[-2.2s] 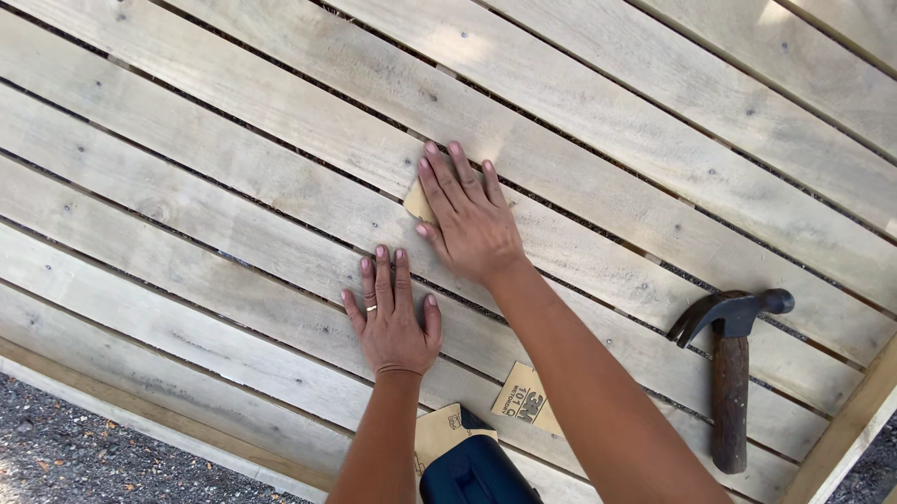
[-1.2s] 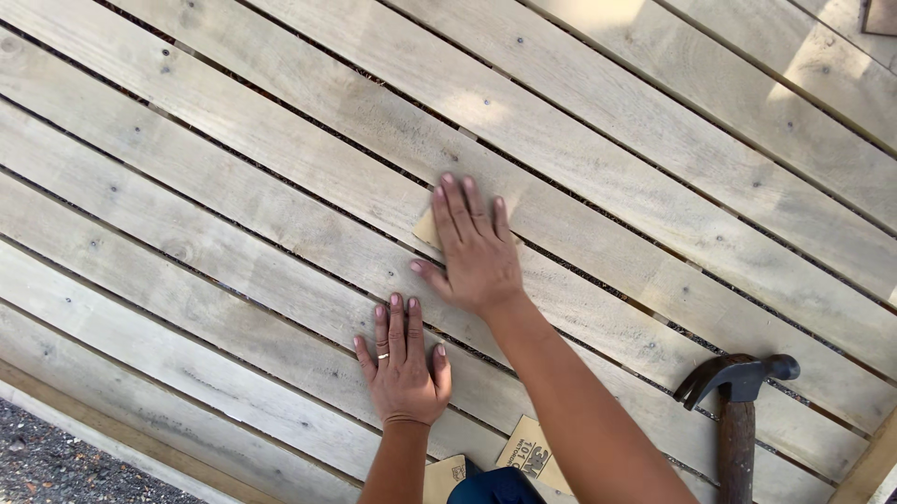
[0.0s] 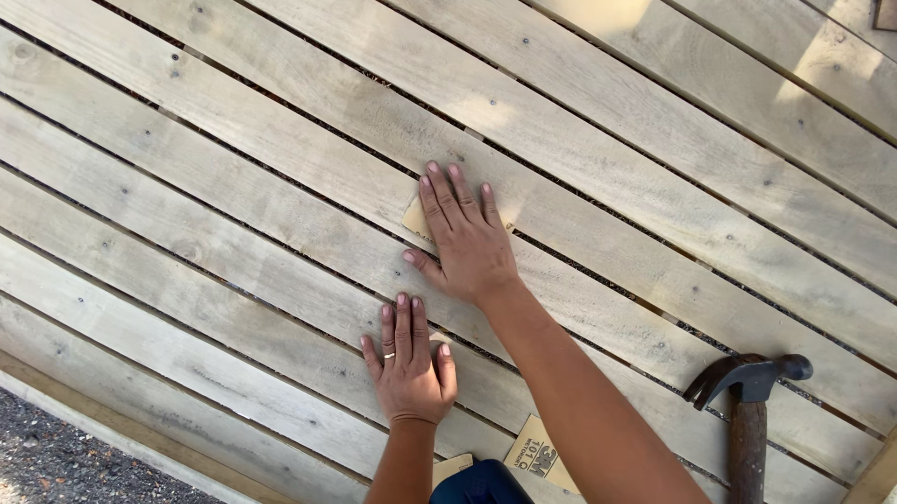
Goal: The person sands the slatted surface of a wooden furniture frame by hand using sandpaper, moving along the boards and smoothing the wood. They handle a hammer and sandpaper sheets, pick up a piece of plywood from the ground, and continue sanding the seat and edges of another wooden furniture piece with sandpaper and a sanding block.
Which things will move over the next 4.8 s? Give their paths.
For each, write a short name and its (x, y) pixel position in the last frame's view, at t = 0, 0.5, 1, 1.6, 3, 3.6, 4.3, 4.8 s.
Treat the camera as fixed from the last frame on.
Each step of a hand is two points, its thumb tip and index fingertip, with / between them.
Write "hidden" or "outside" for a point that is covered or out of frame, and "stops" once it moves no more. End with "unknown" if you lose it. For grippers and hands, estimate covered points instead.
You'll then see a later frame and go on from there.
tan sandpaper sheet: (448, 217) (451, 230) (474, 240) (483, 250) (511, 371) (477, 304) (486, 314) (544, 359)
left hand: (443, 347)/(413, 301) (443, 345)/(413, 300) (442, 349)/(413, 301) (444, 344)/(415, 297) (402, 370)/(373, 329) stops
right hand: (413, 259)/(435, 187) (415, 279)/(436, 198) (431, 285)/(450, 203) (444, 293)/(463, 213) (465, 386)/(486, 329) (451, 354)/(467, 299) (454, 355)/(469, 302) (487, 392)/(521, 332)

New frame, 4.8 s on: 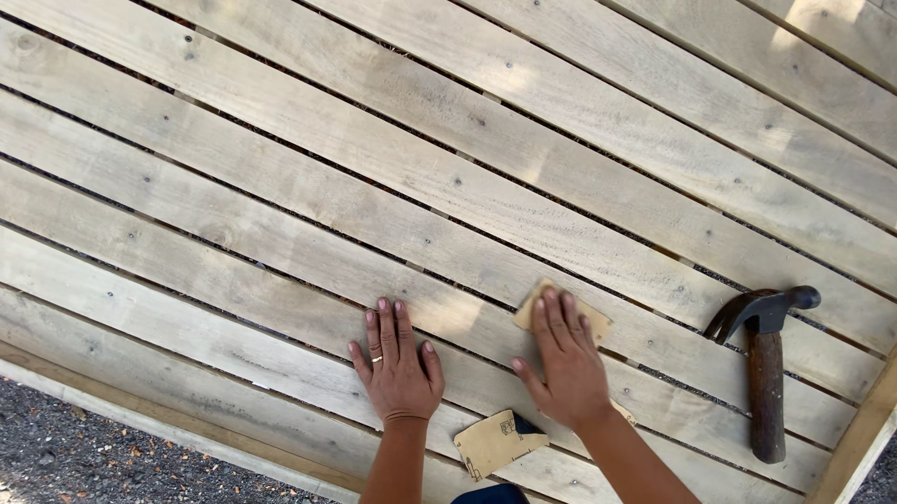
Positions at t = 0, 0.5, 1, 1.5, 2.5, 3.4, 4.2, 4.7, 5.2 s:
tan sandpaper sheet: (562, 315) (598, 338) (627, 338) (608, 324) (525, 339) hidden hidden (642, 423) (642, 423)
left hand: (424, 345)/(395, 305) (421, 342)/(393, 302) (417, 340)/(390, 299) (417, 337)/(389, 296) (416, 329)/(382, 291) (335, 384)/(312, 340) outside outside outside
right hand: (510, 352)/(538, 292) (558, 377)/(566, 323) (595, 373)/(589, 320) (570, 358)/(566, 299) (510, 386)/(500, 332) (484, 283)/(492, 218) outside/(338, 478) outside outside

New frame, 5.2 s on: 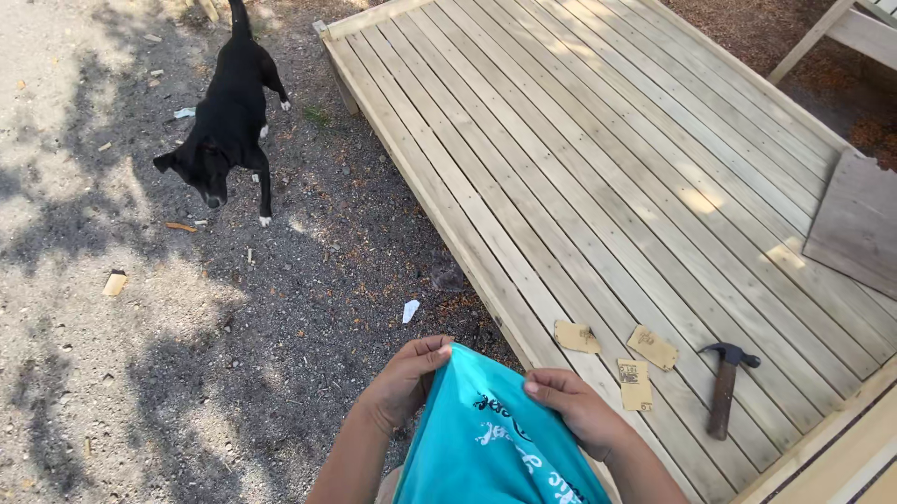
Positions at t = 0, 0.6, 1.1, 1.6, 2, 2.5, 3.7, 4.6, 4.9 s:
tan sandpaper sheet with dark grit side: (576, 337) (576, 337) (576, 337) (576, 337) (576, 337) (576, 337) (568, 391) (562, 399) (607, 421)
left hand: (448, 351)/(454, 361) (403, 411)/(405, 399) (301, 347)/(293, 354) (327, 338)/(303, 331) (414, 387)/(396, 361) (460, 355)/(460, 313) (582, 374)/(592, 371) (583, 384)/(582, 382) (628, 398)/(624, 395)
right hand: (529, 382)/(522, 393) (533, 373)/(516, 384) (443, 409)/(438, 410) (448, 382)/(446, 377) (490, 413)/(486, 391) (573, 389)/(608, 341) (655, 424)/(677, 429) (598, 455)/(610, 459) (620, 436)/(622, 444)

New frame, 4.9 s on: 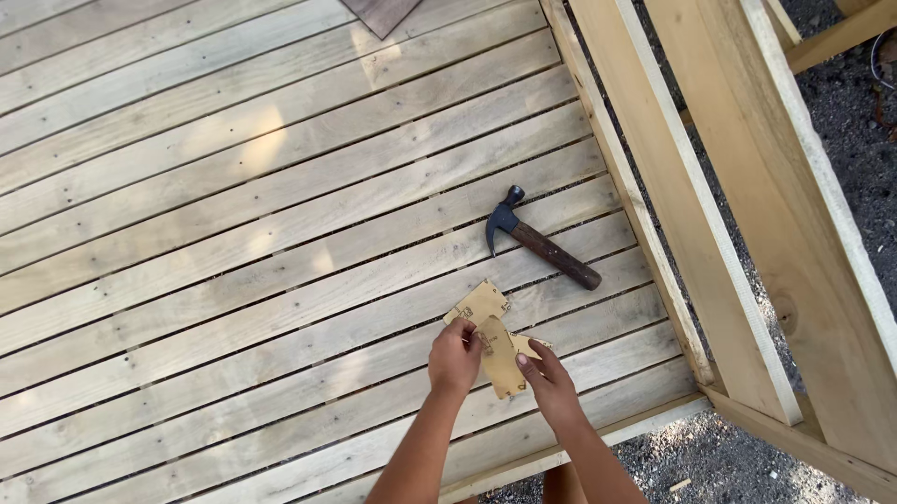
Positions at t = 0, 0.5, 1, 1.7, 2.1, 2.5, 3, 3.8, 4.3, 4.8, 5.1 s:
tan sandpaper sheet with dark grit side: (499, 356) (501, 331) (534, 279) (739, 360) (800, 378) (780, 359) (719, 288) (593, 114) hidden hidden hidden
left hand: (478, 329)/(473, 327) (454, 294)/(477, 303) (481, 235)/(501, 247) (708, 304)/(688, 313) (806, 313)/(785, 319) (771, 327)/(755, 330) (728, 271)/(680, 271) (602, 94)/(548, 112) outside outside outside
right hand: (519, 356)/(526, 340) (516, 308)/(511, 314) (549, 275)/(548, 241) (692, 394)/(846, 305) (825, 386)/(868, 330) (796, 337)/(821, 284) (739, 276)/(744, 254) (580, 130)/(611, 64) outside outside outside

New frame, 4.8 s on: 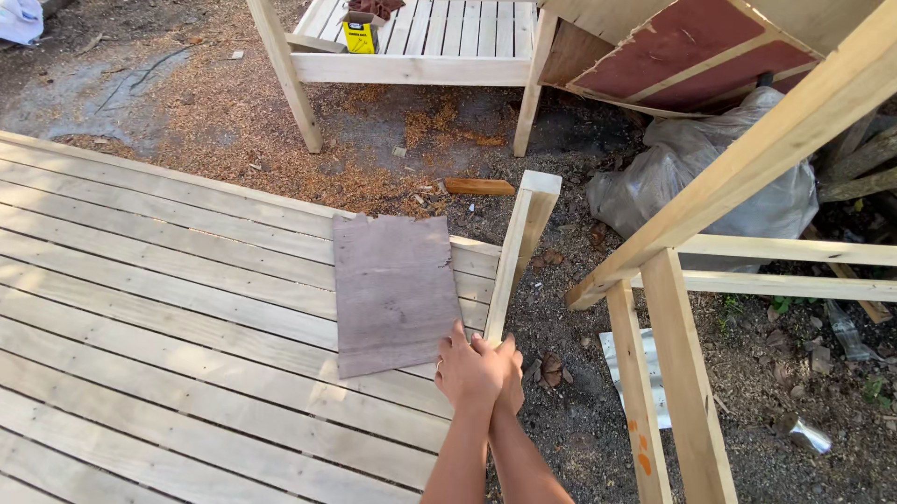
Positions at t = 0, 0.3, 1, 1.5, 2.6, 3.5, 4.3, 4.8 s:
tan sandpaper sheet with dark grit side: hidden hidden hidden (531, 235) (324, 176) hidden (252, 259) (285, 276)
broken plywood piece: (395, 293) (395, 293) (395, 293) (395, 293) (395, 293) (395, 293) (395, 293) (350, 319)
left hand: (479, 338)/(456, 323) (491, 276)/(471, 264) (502, 225)/(480, 218) (470, 203)/(451, 207) (335, 228)/(327, 251) (294, 194)/(286, 217) (305, 268)/(306, 291) (344, 281)/(358, 299)
right hand: (466, 345)/(506, 344) (483, 275)/(498, 284) (492, 237)/(505, 251) (506, 210)/(520, 221) (310, 188)/(319, 189) (262, 177)/(271, 185) (270, 267)/(245, 273) (308, 276)/(281, 283)

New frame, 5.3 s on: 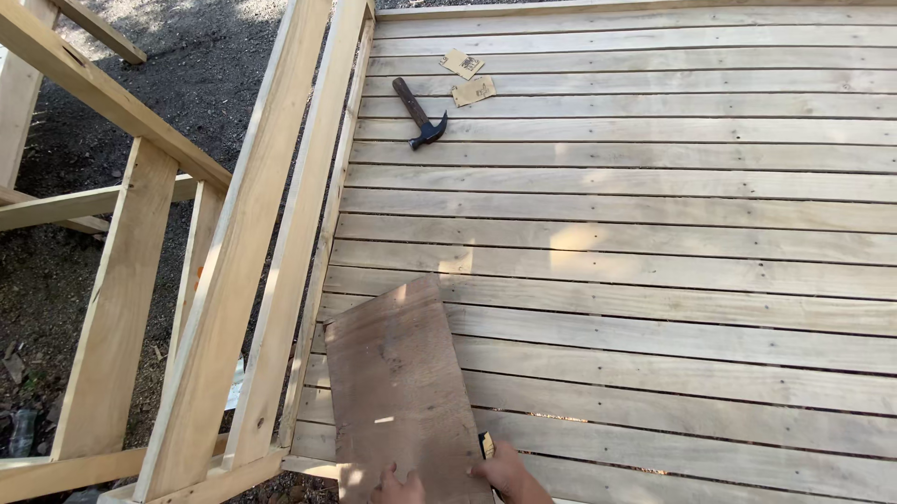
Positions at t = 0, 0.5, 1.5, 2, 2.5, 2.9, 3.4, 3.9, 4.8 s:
tan sandpaper sheet with dark grit side: (486, 447) (702, 460) outside outside outside outside outside outside outside
broken plywood piece: (399, 399) (634, 373) hidden hidden hidden hidden hidden hidden hidden
left hand: (415, 453)/(384, 442) (585, 398)/(572, 367) outside outside outside outside outside unknown
right hand: (456, 459)/(458, 444) (671, 437)/(669, 423) outside outside outside outside outside outside outside

